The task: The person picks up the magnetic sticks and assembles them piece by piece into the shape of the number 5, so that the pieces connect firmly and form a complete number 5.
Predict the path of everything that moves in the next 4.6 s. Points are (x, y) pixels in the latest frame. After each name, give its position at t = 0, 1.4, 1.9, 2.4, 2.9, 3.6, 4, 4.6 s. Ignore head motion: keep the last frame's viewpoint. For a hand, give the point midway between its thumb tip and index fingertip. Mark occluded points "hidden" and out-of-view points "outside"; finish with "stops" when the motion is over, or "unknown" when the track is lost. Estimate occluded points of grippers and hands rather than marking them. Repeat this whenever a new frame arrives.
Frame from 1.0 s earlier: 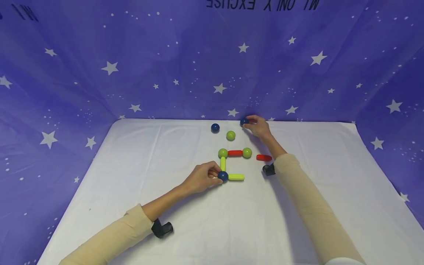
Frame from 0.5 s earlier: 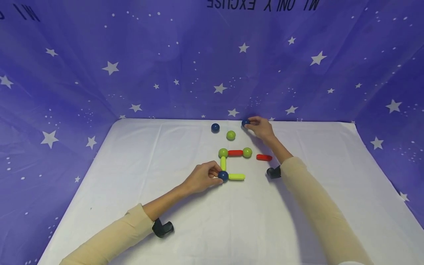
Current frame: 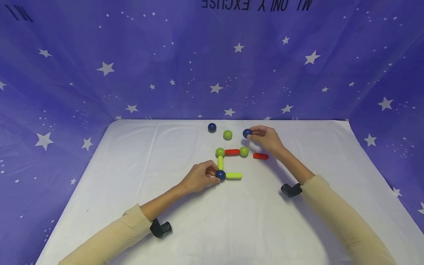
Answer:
dark blue magnetic ball: (247, 133) (247, 173) stops
right hand: (248, 133) (248, 173) (248, 175) (250, 172) (263, 158) (262, 156) (262, 158) (261, 166)

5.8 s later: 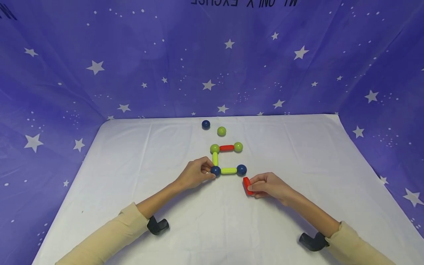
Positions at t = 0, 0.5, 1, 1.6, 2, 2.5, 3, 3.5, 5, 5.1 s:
right hand: (248, 188) (246, 187) (246, 186) (245, 185) (245, 185) (244, 186) (245, 186) (246, 164) (220, 131) (220, 130)

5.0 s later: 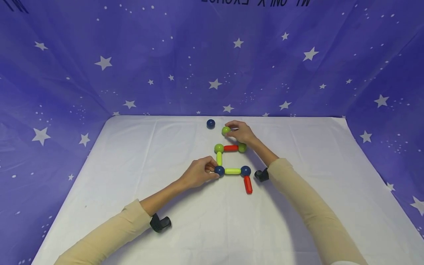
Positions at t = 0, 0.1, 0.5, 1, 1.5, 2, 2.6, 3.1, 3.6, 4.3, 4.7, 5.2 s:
green magnetic ball: (226, 131) (226, 131) (227, 132) (240, 138) (255, 164) (255, 183) (255, 193) stops
right hand: (225, 130) (225, 130) (227, 131) (240, 138) (255, 164) (256, 185) (255, 194) (254, 195) (254, 195) (253, 193) stops

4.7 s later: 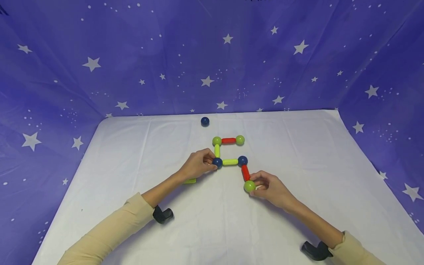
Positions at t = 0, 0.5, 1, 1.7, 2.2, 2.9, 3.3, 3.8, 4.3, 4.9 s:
yellow magnetic stick: (189, 181) (189, 181) (189, 181) (189, 181) (188, 180) (199, 179) (221, 186) (231, 189) (234, 189) (235, 189)
left hand: (215, 164) (215, 164) (215, 164) (197, 164) (186, 179) (198, 181) (221, 188) (231, 191) (234, 192) (235, 192)

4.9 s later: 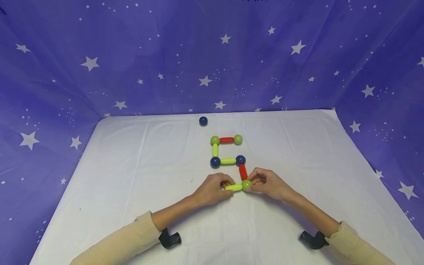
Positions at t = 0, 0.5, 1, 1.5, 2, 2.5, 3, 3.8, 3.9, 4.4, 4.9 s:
dark blue magnetic ball: (203, 121) (203, 121) (203, 121) (203, 121) (203, 120) (204, 123) (202, 141) (213, 173) (214, 177) (215, 184) (216, 185)
left hand: (233, 191) (232, 188) (207, 145) (202, 123) (201, 119) (203, 122) (202, 141) (213, 175) (214, 178) (215, 185) (217, 187)
right hand: (247, 187) (246, 187) (247, 187) (247, 187) (247, 187) (247, 187) (246, 188) (240, 185) (239, 186) (235, 190) (234, 190)

